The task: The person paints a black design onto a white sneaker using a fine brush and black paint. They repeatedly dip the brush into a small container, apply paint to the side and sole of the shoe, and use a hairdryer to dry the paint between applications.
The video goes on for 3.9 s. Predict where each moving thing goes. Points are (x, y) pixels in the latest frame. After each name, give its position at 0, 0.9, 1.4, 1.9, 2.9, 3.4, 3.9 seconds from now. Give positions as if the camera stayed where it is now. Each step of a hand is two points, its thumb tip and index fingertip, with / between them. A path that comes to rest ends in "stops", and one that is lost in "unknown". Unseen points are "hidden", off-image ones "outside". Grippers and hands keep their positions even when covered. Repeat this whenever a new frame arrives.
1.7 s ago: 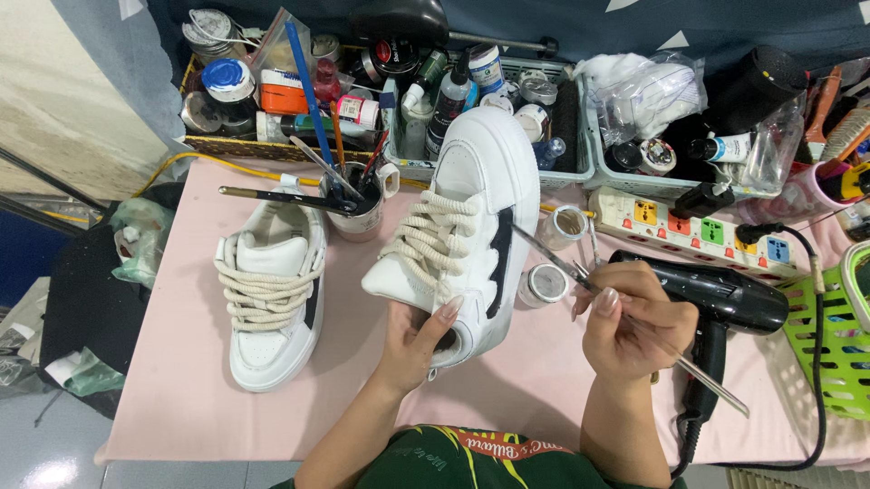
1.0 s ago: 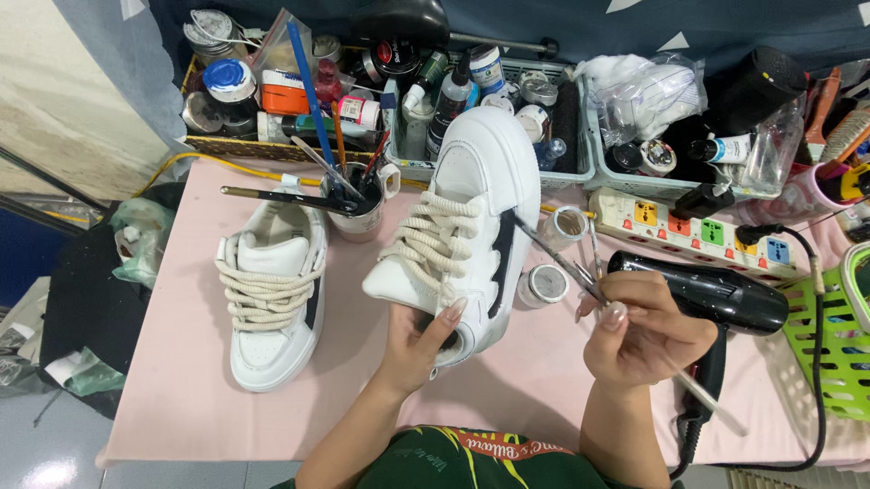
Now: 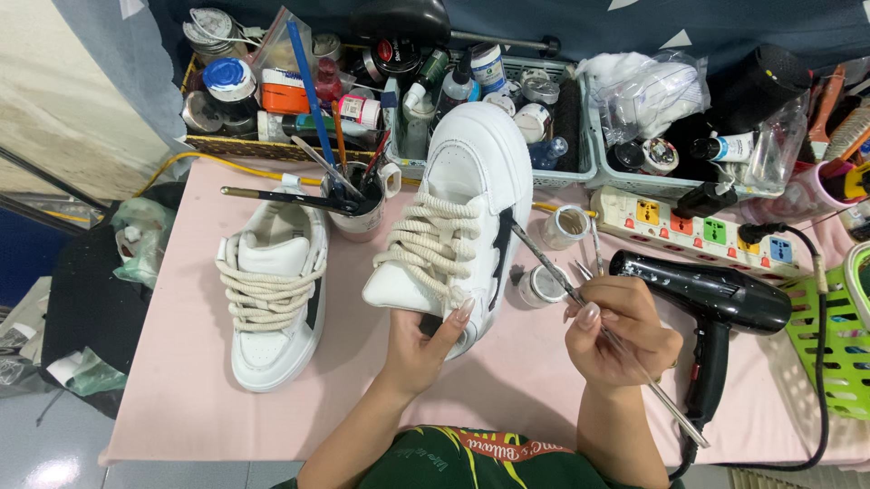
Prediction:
fine paintbrush with clear handle: (609, 336) (607, 333) (610, 335) (608, 336) (613, 334) (611, 357) (688, 351)
left hand: (463, 311)/(454, 268) (465, 311)/(459, 273) (463, 312)/(454, 271) (466, 313)/(457, 272) (463, 311)/(445, 266) (461, 308)/(443, 265) (444, 305)/(427, 259)
right hand: (585, 300)/(621, 313) (582, 297)/(616, 310) (585, 299)/(622, 312) (582, 298)/(618, 311) (596, 300)/(631, 313) (589, 319)/(618, 328) (706, 328)/(717, 345)

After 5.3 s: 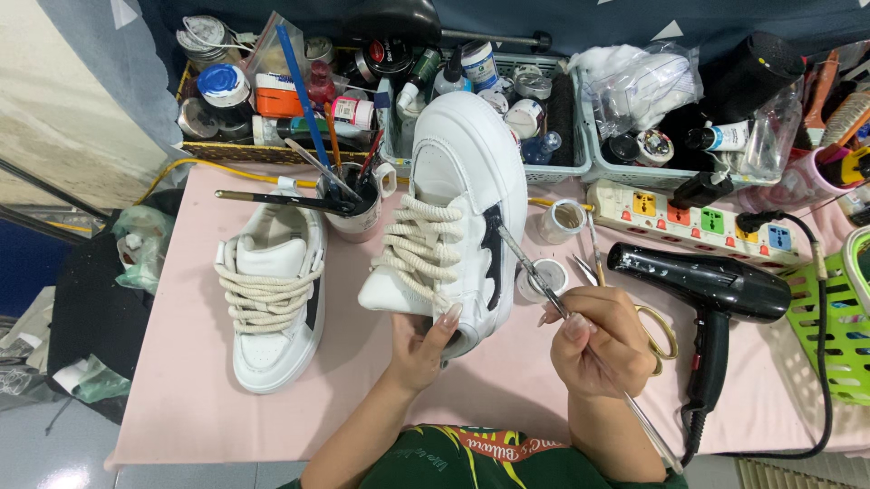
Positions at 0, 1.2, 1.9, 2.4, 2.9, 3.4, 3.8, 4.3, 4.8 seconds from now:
white sneaker with black side panel: (455, 224) (442, 212) (436, 195) (493, 199) (572, 302) (524, 268) (507, 176) (500, 179) (505, 193)
fine paintbrush with clear handle: (591, 349) (691, 308) (585, 279) (671, 265) (806, 215) (660, 142) (794, 164) (711, 216) (620, 227)
left hand: (452, 314)/(425, 265) (430, 287)/(427, 263) (439, 315)/(429, 250) (501, 334)/(525, 287) (373, 220)/(415, 205) (488, 237)/(514, 245) (463, 180)/(463, 171) (449, 170)/(460, 172) (467, 182)/(465, 186)
right hand: (574, 310)/(577, 334) (680, 333)/(658, 306) (490, 308)/(563, 288) (538, 286)/(634, 270) (676, 336)/(774, 267) (600, 245)/(630, 158) outside/(796, 198) (732, 205)/(706, 214) (624, 222)/(614, 222)

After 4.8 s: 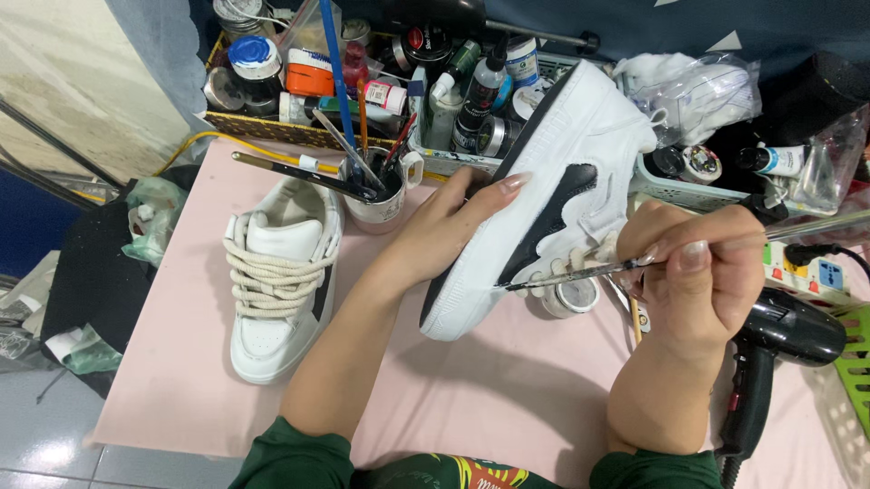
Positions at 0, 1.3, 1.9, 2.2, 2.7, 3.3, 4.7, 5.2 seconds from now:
white sneaker with black side panel: (546, 201) (556, 213) stops
fine paintbrush with clear handle: (687, 251) (693, 266) (695, 278) (696, 277) (698, 278) (701, 282) (706, 290) (708, 293)
left hand: (509, 186)/(502, 190) (529, 204)/(505, 196) (530, 205)/(504, 198) (530, 206)/(504, 199) (528, 205)/(505, 201) stops
right hand: (694, 247)/(677, 245) (690, 263)/(671, 259) (679, 275)/(661, 273) (677, 271)/(662, 269) (679, 276)/(661, 271) (677, 281)/(662, 278) (679, 283)/(664, 280) (687, 286)/(682, 279)

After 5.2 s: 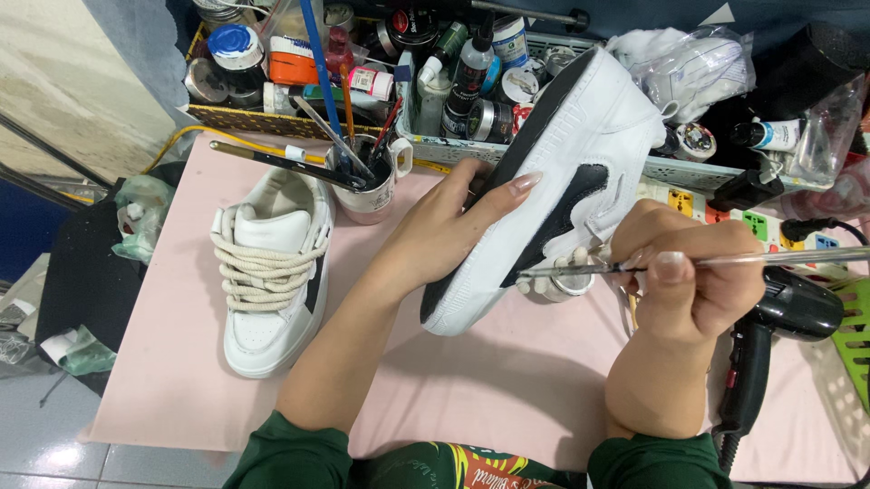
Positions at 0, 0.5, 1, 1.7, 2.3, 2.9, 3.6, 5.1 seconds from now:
white sneaker with black side panel: (549, 192) (549, 189) (548, 187) (551, 186) (552, 188) (546, 184) (474, 120) (553, 177)
fine paintbrush with clear handle: (696, 264) (699, 264) (702, 265) (709, 262) (713, 273) (731, 294) (766, 256) (705, 350)
left hand: (518, 188)/(498, 189) (519, 185)/(498, 187) (518, 184)/(500, 183) (512, 185)/(502, 177) (519, 187)/(502, 181) (518, 182)/(498, 173) (417, 117)/(422, 118) (483, 170)/(499, 164)
right hand: (674, 258)/(669, 252) (680, 255)/(670, 251) (688, 254)/(683, 250) (708, 247)/(703, 243) (700, 256)/(699, 251) (753, 292)/(758, 278) (835, 254)/(802, 243) (701, 342)/(701, 325)

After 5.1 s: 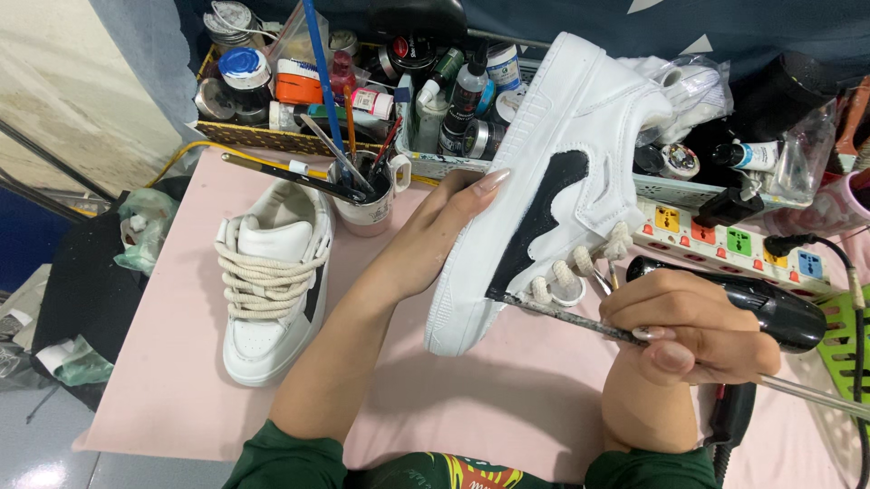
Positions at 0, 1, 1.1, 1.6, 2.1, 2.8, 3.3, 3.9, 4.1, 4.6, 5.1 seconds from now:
fine paintbrush with clear handle: (687, 353) (697, 339) (691, 342) (698, 336) (701, 330) (702, 338) (708, 334) (720, 340) stops
left hand: (481, 185)/(496, 180) (483, 187)/(496, 182) (482, 187)/(495, 181) (485, 185)/(496, 184) (487, 187)/(495, 181) (495, 190)/(491, 182) (501, 194)/(488, 175) (504, 204)/(482, 182) (505, 208)/(480, 182) (503, 208)/(479, 179) (513, 211)/(479, 175)
right hand: (682, 344)/(683, 331) (686, 334)/(675, 326) (686, 338)/(668, 332) (693, 334)/(690, 314) (698, 326)/(702, 311) (710, 338)/(725, 310) (714, 335)/(736, 314) (719, 331)/(735, 316) (729, 339)/(751, 321) (725, 337)/(743, 323) (735, 346)/(752, 322)

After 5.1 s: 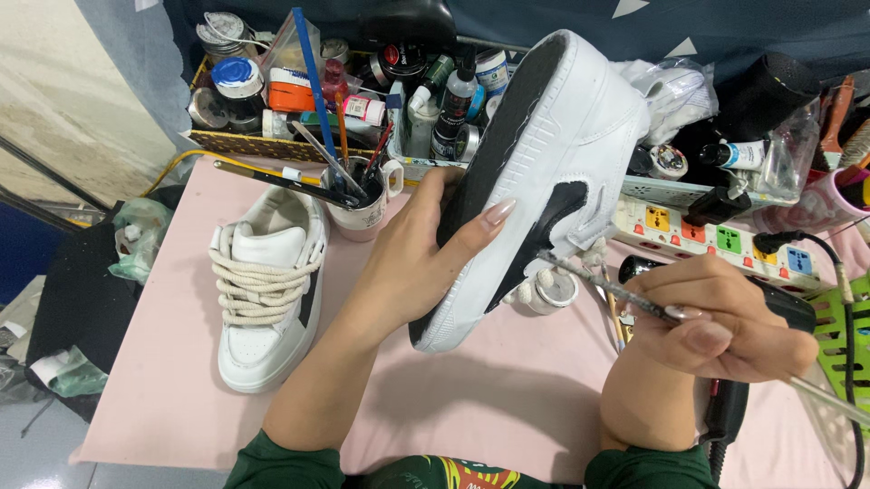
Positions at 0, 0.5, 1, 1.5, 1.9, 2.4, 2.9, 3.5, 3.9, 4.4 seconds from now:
fine paintbrush with clear handle: (707, 337) (707, 342) (715, 336) (722, 333) (722, 341) (721, 344) (730, 339) (726, 342) (735, 334) (736, 337)
left hand: (500, 215)/(468, 180) (500, 220)/(466, 178) (499, 221)/(462, 176) (504, 225)/(451, 172) (507, 224)/(448, 168) (508, 226)/(447, 165) (508, 232)/(451, 168) stops
right hand: (721, 344)/(739, 320) (709, 337)/(734, 325) (719, 338)/(741, 327) (722, 332)/(748, 318) (715, 335)/(742, 320) (722, 342)/(740, 320) (729, 340)/(751, 321) (728, 342)/(752, 321) (748, 332)/(764, 320) (749, 330)/(765, 318)

